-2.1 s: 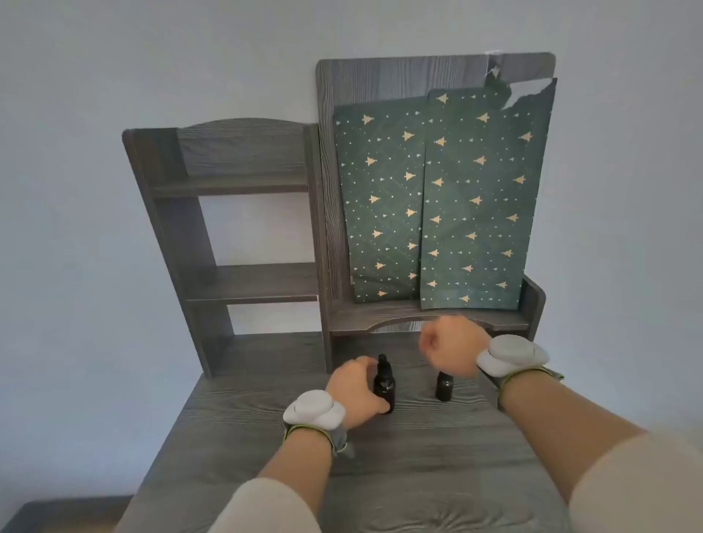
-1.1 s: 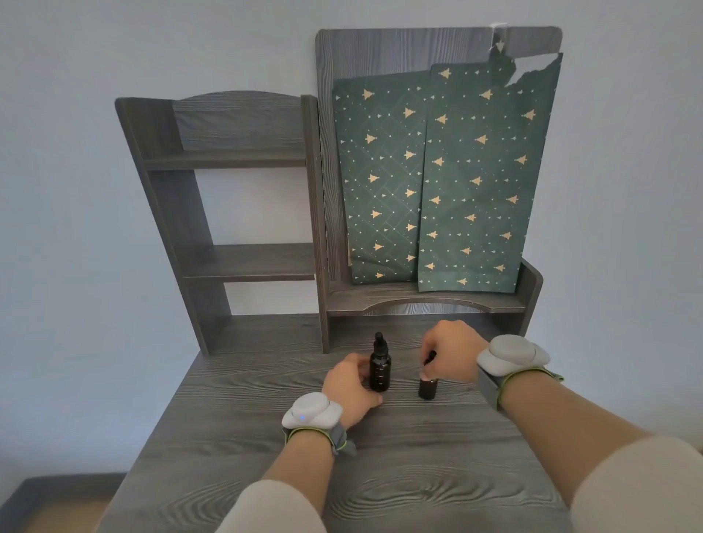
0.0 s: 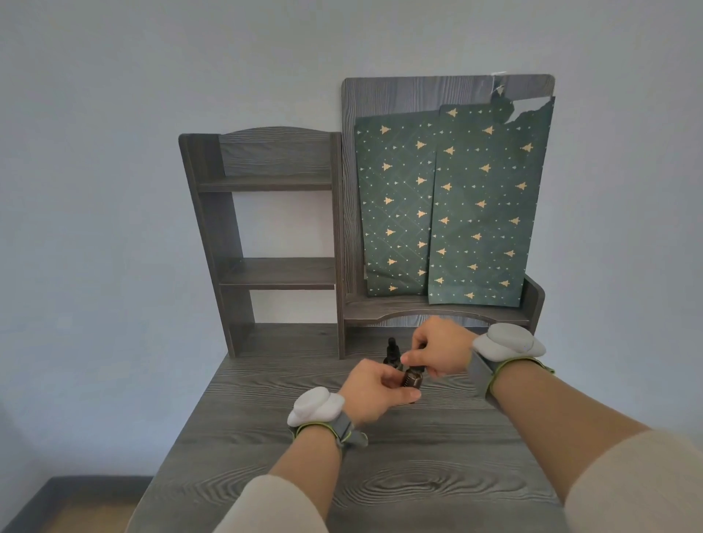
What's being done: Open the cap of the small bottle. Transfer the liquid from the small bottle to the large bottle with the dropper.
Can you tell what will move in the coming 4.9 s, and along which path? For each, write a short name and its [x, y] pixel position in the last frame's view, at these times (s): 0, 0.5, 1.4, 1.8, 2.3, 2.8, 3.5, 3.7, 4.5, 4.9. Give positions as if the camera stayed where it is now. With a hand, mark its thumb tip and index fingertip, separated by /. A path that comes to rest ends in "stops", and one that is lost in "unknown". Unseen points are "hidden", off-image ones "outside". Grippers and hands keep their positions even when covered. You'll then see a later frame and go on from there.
small amber glass bottle: [412, 380] [409, 389] [407, 387] [407, 382] [406, 382] [403, 386] [398, 386] [389, 392] stops
small black dropper cap: [417, 367] [415, 372] [414, 362] [416, 368] [413, 367] [408, 369] [420, 362] [428, 354] [434, 400] [434, 403]
left hand: [420, 392]/[417, 385] [414, 400]/[413, 395] [418, 399]/[411, 388] [418, 396]/[409, 383] [417, 395]/[408, 384] [412, 398]/[402, 384] [403, 403]/[396, 387] [396, 405]/[389, 391] stops
right hand: [399, 355]/[416, 361] [404, 370]/[405, 368] [415, 375]/[402, 363] [403, 357]/[411, 363] [403, 355]/[407, 360] [407, 371]/[403, 366] [411, 352]/[417, 361] [426, 340]/[426, 354] [427, 389]/[444, 390] [419, 391]/[441, 392]

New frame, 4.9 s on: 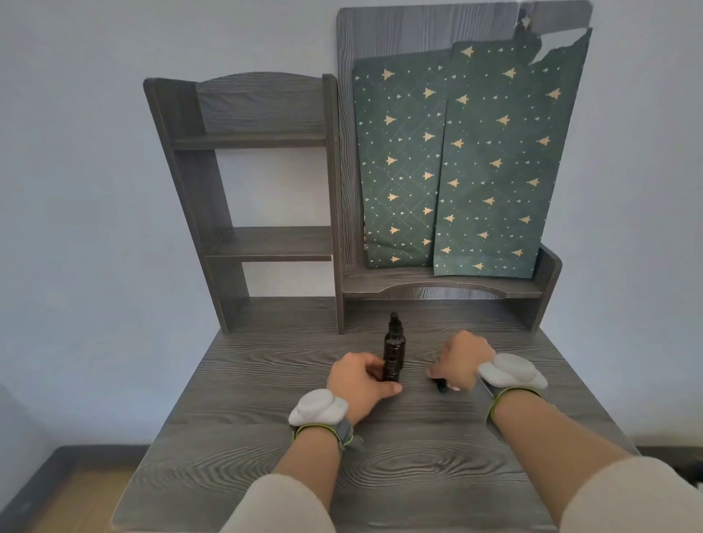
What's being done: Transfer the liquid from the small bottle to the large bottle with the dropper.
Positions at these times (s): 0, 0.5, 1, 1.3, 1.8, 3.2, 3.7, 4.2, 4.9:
small black dropper cap: [440, 384] [415, 381] stops
large black dropper cap with glass pipette: [395, 324] [395, 324] [395, 323] [395, 324] [395, 323] [395, 325] [393, 324] [396, 306] [401, 304]
right hand: [423, 368]/[446, 369] [396, 300]/[400, 308] [388, 314]/[394, 315] [387, 316]/[392, 317] [387, 319]/[392, 318] [389, 319]/[397, 322] [384, 321]/[393, 320] [387, 297]/[396, 299] [392, 289]/[403, 293]

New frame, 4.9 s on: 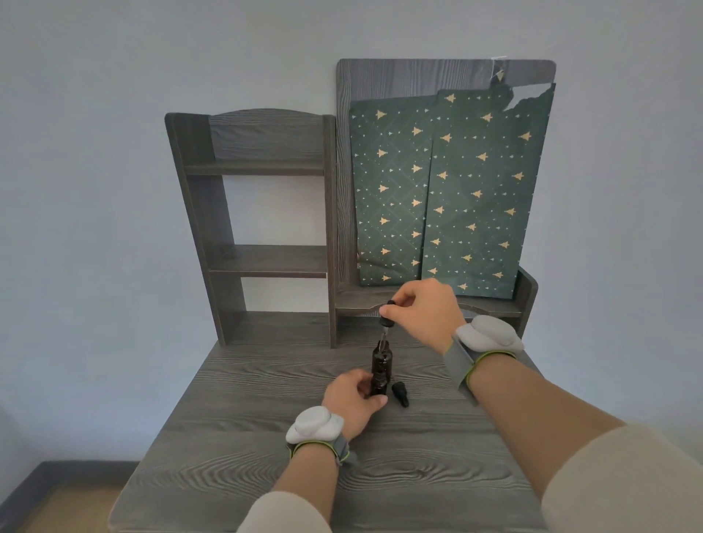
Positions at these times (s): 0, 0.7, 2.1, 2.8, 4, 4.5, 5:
large black dropper cap with glass pipette: [388, 318] [387, 329] [388, 327] [388, 326] [389, 330] [387, 334] [387, 337]
right hand: [381, 304]/[390, 308] [380, 315]/[388, 319] [381, 314]/[390, 318] [381, 312]/[392, 319] [381, 315]/[392, 321] [378, 320]/[389, 324] [380, 323]/[396, 328]

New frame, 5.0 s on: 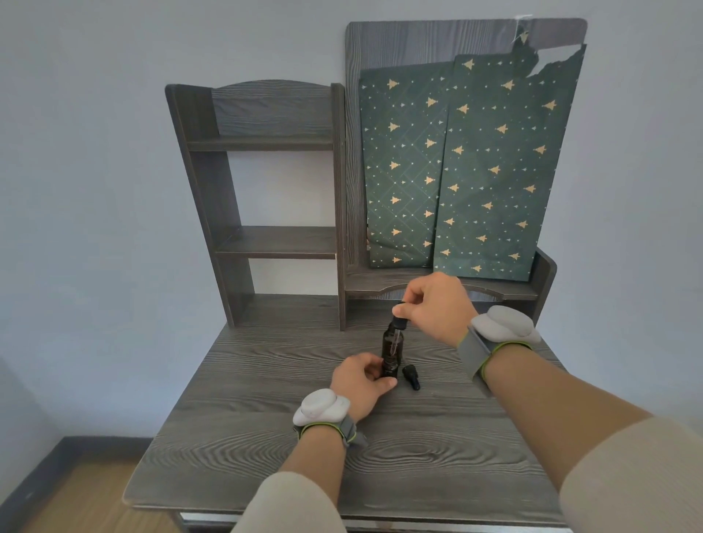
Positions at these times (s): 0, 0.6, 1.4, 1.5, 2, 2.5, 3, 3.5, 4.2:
large black dropper cap with glass pipette: [399, 320] [394, 317] [398, 301] [397, 307] [395, 322] [392, 323] [393, 322] [395, 321] [402, 291]
right hand: [391, 306]/[408, 311] [387, 304]/[399, 308] [391, 290]/[400, 294] [389, 297]/[397, 299] [386, 317]/[392, 319] [386, 313]/[393, 319] [386, 314]/[394, 320] [387, 313]/[393, 314] [395, 276]/[406, 284]

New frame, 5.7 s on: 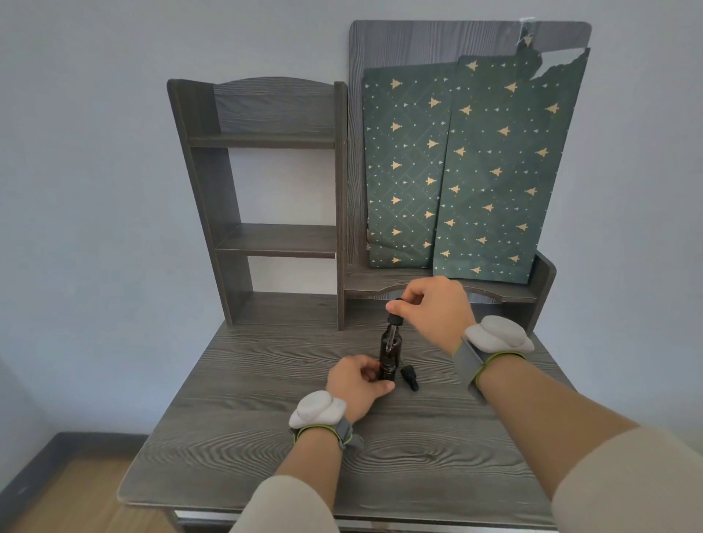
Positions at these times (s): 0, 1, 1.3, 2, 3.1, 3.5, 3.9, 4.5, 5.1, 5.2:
large black dropper cap with glass pipette: [395, 316] [393, 317] [395, 320] [395, 321] [396, 320] [400, 302] [396, 299] [391, 323] stops
right hand: [386, 300]/[402, 310] [383, 301]/[400, 309] [386, 303]/[401, 312] [386, 305]/[401, 313] [388, 305]/[395, 310] [396, 286]/[402, 294] [389, 286]/[397, 293] [383, 319]/[387, 316] [385, 315]/[388, 316] [387, 313]/[390, 316]

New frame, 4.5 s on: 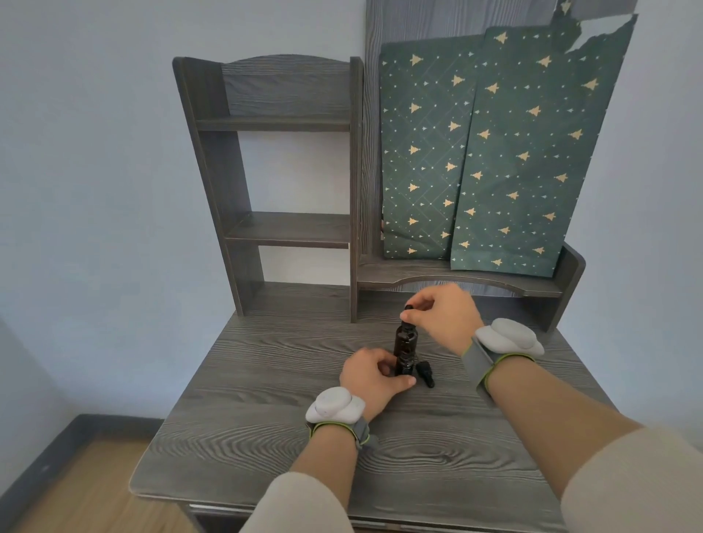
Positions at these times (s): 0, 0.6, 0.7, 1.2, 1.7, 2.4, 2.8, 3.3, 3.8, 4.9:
large black dropper cap with glass pipette: [408, 318] [407, 317] [407, 317] [407, 318] [407, 319] [413, 303] [419, 291] [422, 301] [414, 313] [417, 315]
right hand: [399, 313]/[402, 310] [401, 309]/[404, 310] [403, 307]/[406, 310] [403, 306]/[407, 310] [398, 312]/[403, 311] [408, 292]/[414, 293] [414, 278]/[420, 281] [416, 284]/[425, 291] [407, 296]/[418, 302] [407, 300]/[421, 307]

